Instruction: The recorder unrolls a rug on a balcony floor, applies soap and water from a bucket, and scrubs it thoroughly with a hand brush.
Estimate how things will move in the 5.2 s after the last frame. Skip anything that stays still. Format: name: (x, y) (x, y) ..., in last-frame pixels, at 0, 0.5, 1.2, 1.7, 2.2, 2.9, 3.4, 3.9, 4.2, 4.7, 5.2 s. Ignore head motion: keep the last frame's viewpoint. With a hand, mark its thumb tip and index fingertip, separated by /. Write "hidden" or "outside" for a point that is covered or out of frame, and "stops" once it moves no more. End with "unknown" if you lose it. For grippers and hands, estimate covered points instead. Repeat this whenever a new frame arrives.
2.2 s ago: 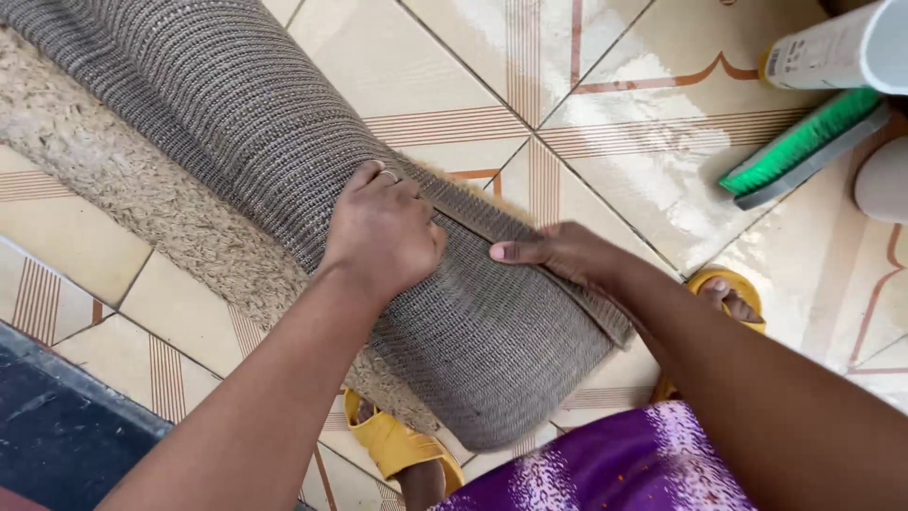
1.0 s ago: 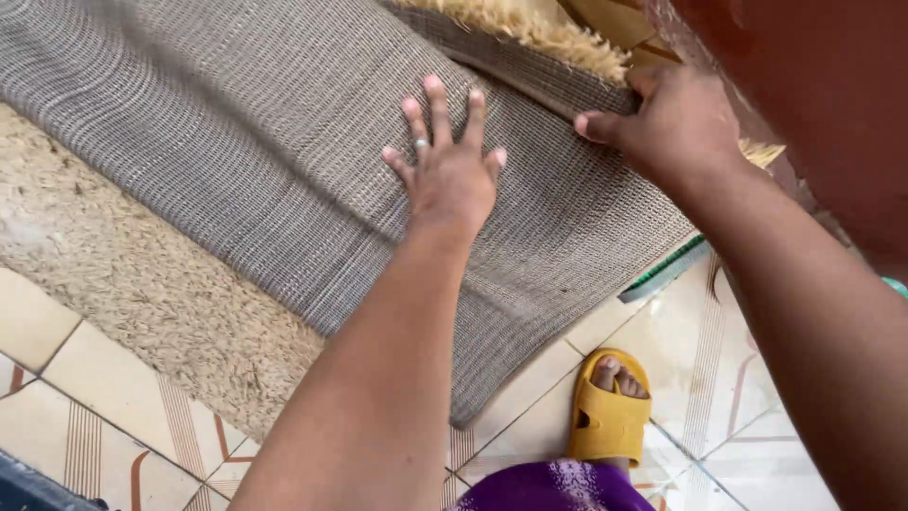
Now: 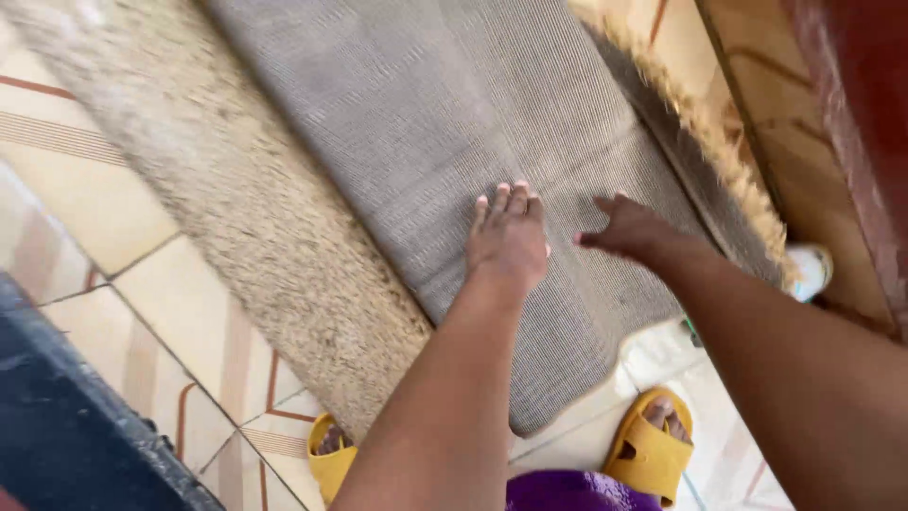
beige shaggy rug with grey backing: (411, 199) (411, 199) (411, 199) (411, 199) outside outside outside outside outside outside outside
left hand: (543, 246)/(533, 192) (340, 94)/(318, 5) outside outside outside outside outside unknown
right hand: (575, 242)/(598, 196) (389, 122)/(433, 74) outside outside outside outside outside outside outside outside outside

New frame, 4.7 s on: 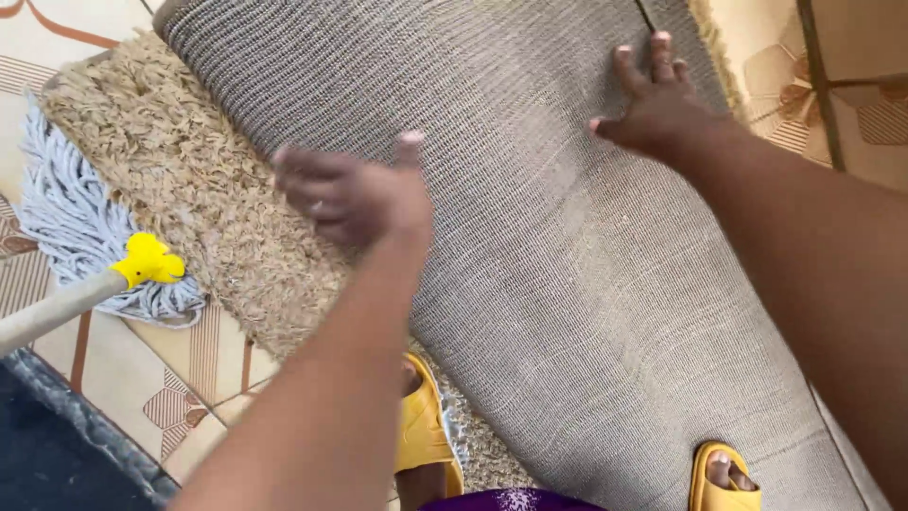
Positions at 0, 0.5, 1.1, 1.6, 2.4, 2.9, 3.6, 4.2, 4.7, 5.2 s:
beige shaggy rug with grey backing: (482, 241) (512, 193) (510, 199) (493, 278) (513, 308) (505, 278) (522, 325) (557, 313) (537, 180) (537, 180)
left hand: (413, 140)/(299, 145) (543, 136)/(517, 45) (524, 93)/(517, 83) (513, 173)/(508, 105) (526, 215)/(455, 156) (449, 208)/(431, 239) (634, 199)/(628, 227) (634, 310)/(668, 254) (610, 322)/(622, 269) (435, 333)/(425, 254)
right hand: (584, 129)/(621, 41) (613, 157)/(634, 44) (615, 164)/(633, 56) (547, 145)/(586, 69) (584, 237)/(652, 160) (679, 175)/(741, 121) (628, 365)/(648, 396) (693, 378)/(750, 329) (678, 373)/(708, 311) (575, 314)/(595, 265)

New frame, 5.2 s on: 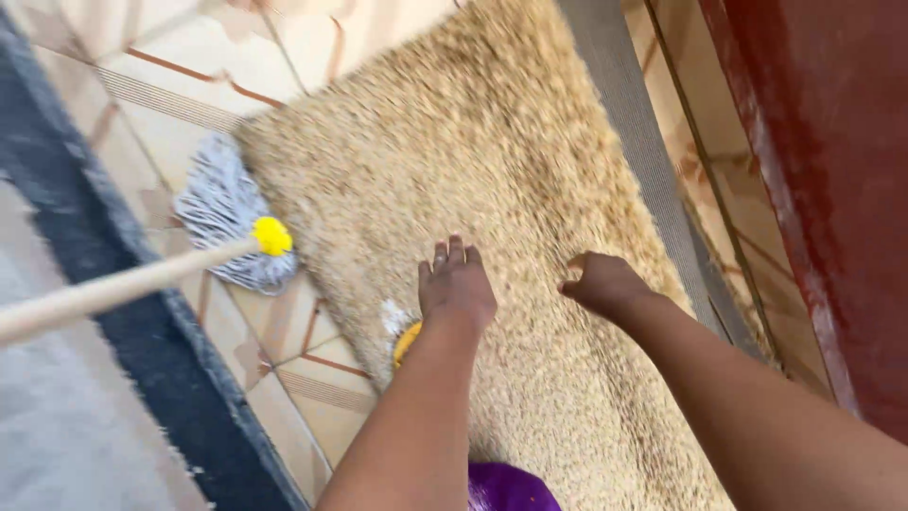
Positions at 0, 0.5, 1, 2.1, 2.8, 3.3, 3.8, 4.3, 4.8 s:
beige shaggy rug with grey backing: (504, 248) (504, 248) (504, 248) (504, 248) (504, 248) (504, 248) (504, 248) (475, 273) (485, 264)
left hand: (475, 285)/(468, 241) (259, 225)/(259, 199) outside outside outside outside (697, 81)/(770, 143) (587, 137)/(627, 156) (558, 143)/(598, 130)
right hand: (559, 288)/(572, 263) (446, 114)/(461, 105) outside/(519, 4) outside outside (584, 163)/(738, 271) (628, 248)/(747, 306) (592, 185)/(647, 176) (577, 171)/(576, 182)

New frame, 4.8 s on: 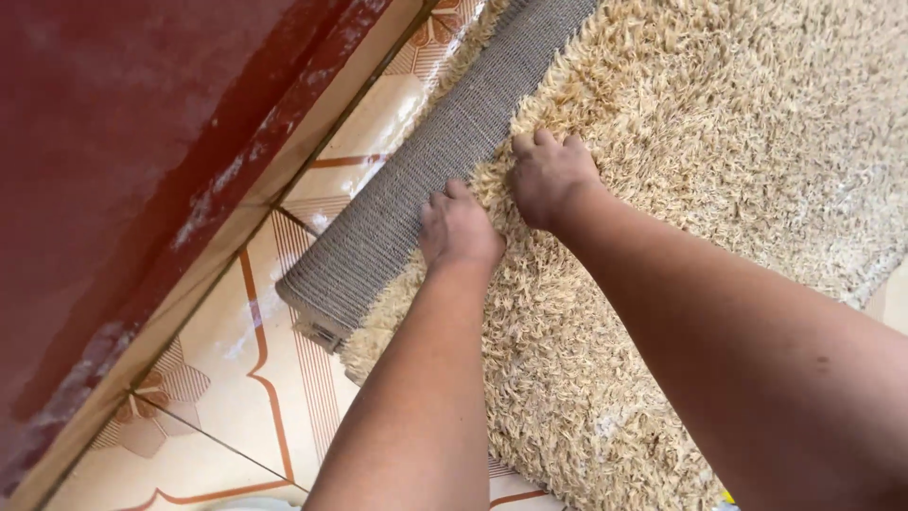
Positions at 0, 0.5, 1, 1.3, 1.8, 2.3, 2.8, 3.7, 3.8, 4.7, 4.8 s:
beige shaggy rug with grey backing: (624, 227) (612, 245) (651, 209) (633, 233) (603, 132) stops
left hand: (505, 244)/(452, 192) (511, 221)/(473, 185) (533, 216)/(538, 192) (518, 107)/(536, 107) (393, 173)/(422, 110) (722, 227)/(820, 161) (649, 367)/(680, 320) (557, 504)/(557, 442) (558, 499)/(565, 435) outside/(823, 475) outside/(858, 499)
right hand: (524, 200)/(526, 186) (495, 216)/(487, 178) (556, 178)/(545, 180) (574, 42)/(555, 38) (706, 185)/(718, 117) (804, 274)/outside (675, 386)/(715, 316) outside/(580, 450) outside/(590, 453) (803, 507)/(869, 435) outside/(905, 447)

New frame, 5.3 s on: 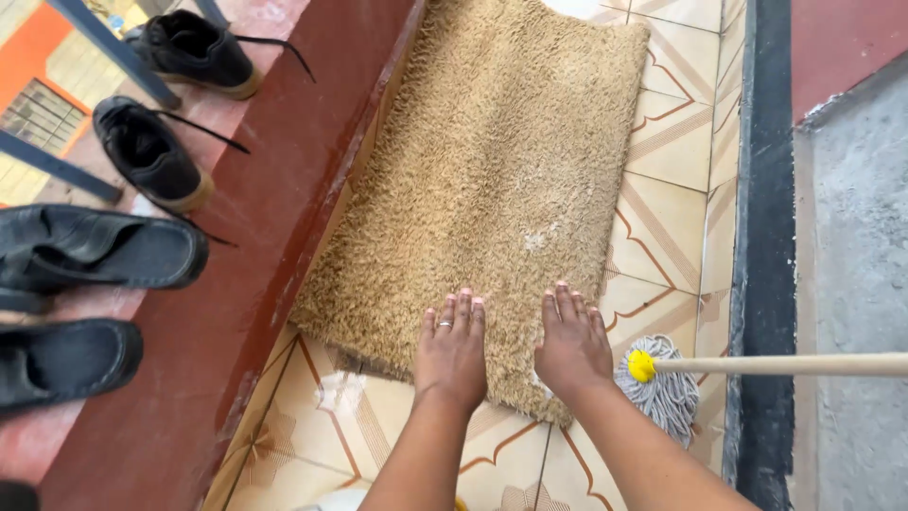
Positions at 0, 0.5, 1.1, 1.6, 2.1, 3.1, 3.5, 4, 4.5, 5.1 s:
white plastic bucket: (348, 501) (348, 501) (348, 501) outside outside (461, 468) (460, 477) (412, 450) outside outside
left hand: (465, 350)/(474, 295) (437, 471)/(427, 400) outside/(363, 496) (318, 499)/(332, 449) (397, 389)/(403, 375) (468, 370)/(461, 357) (391, 400)/(359, 364) (349, 436)/(332, 384) (336, 510)/(334, 480) (442, 455)/(444, 413)
right hand: (539, 344)/(548, 287) (444, 492)/(441, 418) outside (414, 487)/(389, 463) (445, 400)/(460, 369) (468, 416)/(475, 437) outside outside outside (523, 466)/(531, 431)

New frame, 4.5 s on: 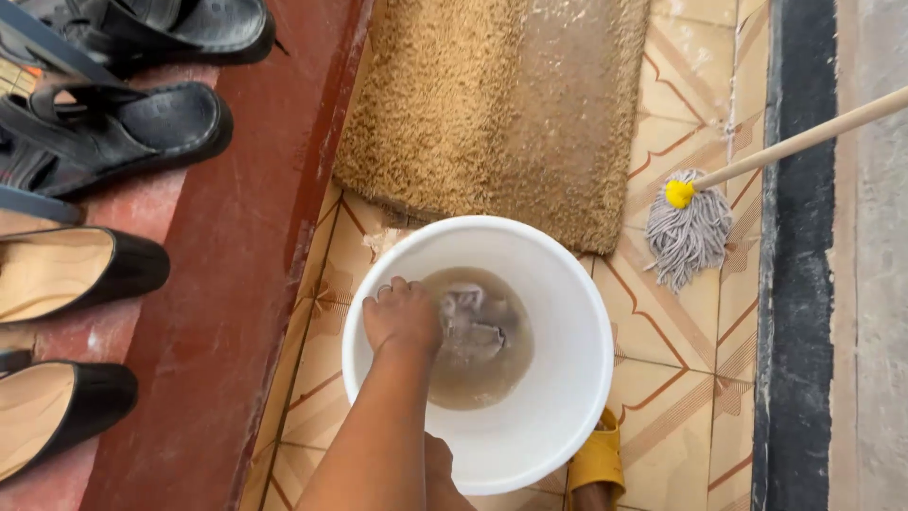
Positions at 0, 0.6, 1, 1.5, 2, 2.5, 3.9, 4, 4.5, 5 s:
white plastic bucket: (478, 352) (482, 302) (482, 302) hidden hidden hidden hidden hidden hidden hidden
left hand: (419, 320)/(411, 301) (516, 258)/(512, 228) (624, 174)/(615, 133) (612, 96)/(596, 67) outside outside outside outside outside outside
right hand: (524, 459)/(526, 461) (593, 261)/(596, 236) (694, 194)/(695, 166) (693, 105)/(691, 89) outside outside outside outside outside outside

